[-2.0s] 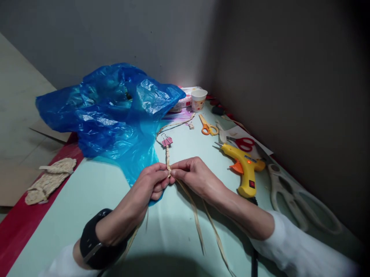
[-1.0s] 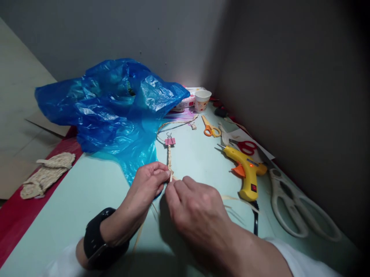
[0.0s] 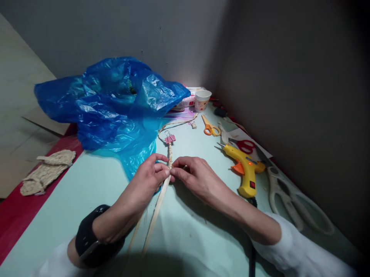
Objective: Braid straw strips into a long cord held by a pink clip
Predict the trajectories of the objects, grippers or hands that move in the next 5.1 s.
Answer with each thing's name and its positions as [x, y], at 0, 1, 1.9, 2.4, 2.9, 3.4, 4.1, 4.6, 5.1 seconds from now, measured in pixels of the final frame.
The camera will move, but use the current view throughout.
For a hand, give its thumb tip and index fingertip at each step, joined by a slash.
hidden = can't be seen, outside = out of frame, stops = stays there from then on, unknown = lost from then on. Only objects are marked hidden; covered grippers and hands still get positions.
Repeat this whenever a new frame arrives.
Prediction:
left hand: [172, 168]/[170, 162] [170, 169]/[167, 174] [168, 170]/[169, 172] [168, 168]/[168, 168] [166, 172]/[169, 163] [165, 173]/[167, 152] [172, 172]/[172, 171] [175, 168]/[173, 175] [177, 171]/[174, 176]
right hand: [174, 169]/[172, 178] [176, 170]/[173, 178] [176, 171]/[172, 179] [175, 171]/[172, 183] [173, 171]/[169, 181] [171, 170]/[166, 172] [172, 173]/[166, 175] [176, 172]/[174, 182] [180, 173]/[176, 163]

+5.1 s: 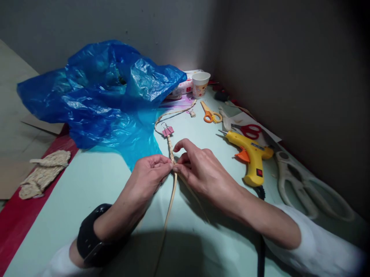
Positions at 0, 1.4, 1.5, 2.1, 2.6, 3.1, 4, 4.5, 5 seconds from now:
braided straw cord with loose strips: [172, 158] [164, 159] [164, 160] [167, 158] [168, 157] [168, 158] [170, 159] [170, 160] [167, 160]
left hand: [175, 164]/[173, 170] [168, 165]/[163, 168] [169, 165]/[164, 169] [170, 162]/[167, 168] [168, 169]/[171, 174] [177, 189]/[184, 183] [175, 166]/[172, 167] [172, 165]/[172, 174] [172, 167]/[173, 171]
right hand: [179, 165]/[174, 155] [165, 173]/[168, 170] [166, 165]/[169, 163] [170, 165]/[172, 177] [172, 164]/[175, 180] [171, 164]/[168, 181] [176, 165]/[173, 166] [189, 186]/[182, 181] [166, 191]/[162, 191]

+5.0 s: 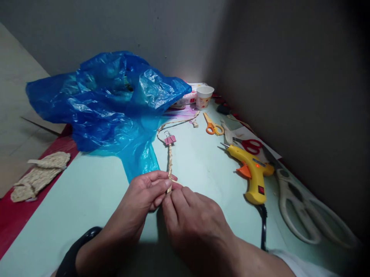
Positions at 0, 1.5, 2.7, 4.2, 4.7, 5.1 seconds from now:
left hand: [174, 179]/[175, 182] [172, 218]/[183, 215] [183, 178]/[178, 186] [178, 186]/[174, 190] [167, 189]/[171, 188] [173, 198]/[175, 212]
right hand: [167, 204]/[163, 204] [173, 182]/[168, 195] [182, 184]/[190, 201] [174, 182]/[177, 198] [175, 186]/[177, 203] [173, 186]/[174, 205]

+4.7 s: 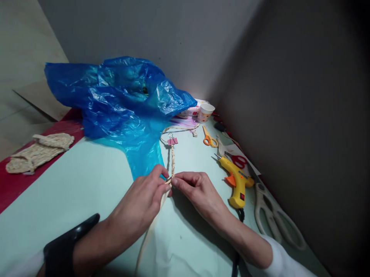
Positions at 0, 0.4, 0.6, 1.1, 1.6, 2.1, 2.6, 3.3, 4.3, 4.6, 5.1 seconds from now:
left hand: [167, 182]/[170, 182] [171, 191]/[170, 204] [173, 202]/[177, 205] [181, 180]/[175, 186] [177, 183]/[170, 190] [175, 186]/[170, 192] [174, 188]/[171, 192] [170, 192]/[169, 207] [176, 189]/[170, 195] [174, 188]/[166, 199] [176, 188]/[165, 197]
right hand: [174, 181]/[173, 196] [174, 180]/[172, 196] [175, 178]/[170, 188] [175, 181]/[171, 191] [181, 188]/[179, 195] [175, 210]/[169, 212] [172, 186]/[167, 195] [174, 183]/[167, 193] [176, 191]/[175, 194] [178, 197]/[177, 205] [178, 214]/[169, 211]

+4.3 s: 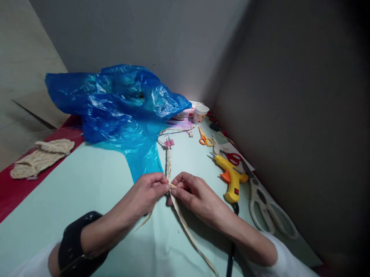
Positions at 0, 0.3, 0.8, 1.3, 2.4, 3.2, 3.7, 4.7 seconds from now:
left hand: [172, 186]/[167, 192] [170, 186]/[163, 196] [172, 185]/[162, 194] [171, 189]/[165, 195] [169, 193]/[163, 210] [174, 188]/[170, 195] [172, 187]/[170, 198] [170, 187]/[171, 193]
right hand: [172, 188]/[172, 191] [175, 193]/[174, 201] [175, 210]/[167, 207] [177, 179]/[173, 173] [169, 187]/[173, 204] [172, 191]/[169, 203] [175, 205]/[171, 203] [165, 139]/[168, 143]

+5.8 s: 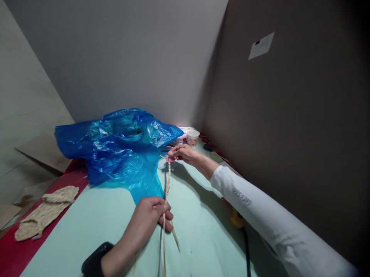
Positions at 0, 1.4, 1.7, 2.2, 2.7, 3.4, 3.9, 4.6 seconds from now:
braided straw cord with loose strips: [168, 189] [167, 184] [167, 185] [166, 182] [167, 180] [167, 177] [169, 185] [166, 180]
pink binder clip: [171, 158] [169, 177] [168, 177] [167, 175] [164, 172] [166, 169] [170, 179] [168, 175]
left hand: [172, 203]/[172, 211] [173, 191]/[173, 197] [173, 193]/[172, 197] [170, 188]/[172, 192] [175, 179]/[174, 180] [172, 181]/[172, 186] [176, 190]/[173, 193] [172, 185]/[171, 191]
right hand: [167, 151]/[168, 155] [167, 171]/[170, 172] [166, 171]/[168, 173] [165, 169]/[166, 169] [165, 167]/[164, 173] [169, 163]/[167, 168] [172, 176]/[167, 176] [171, 178]/[165, 175]

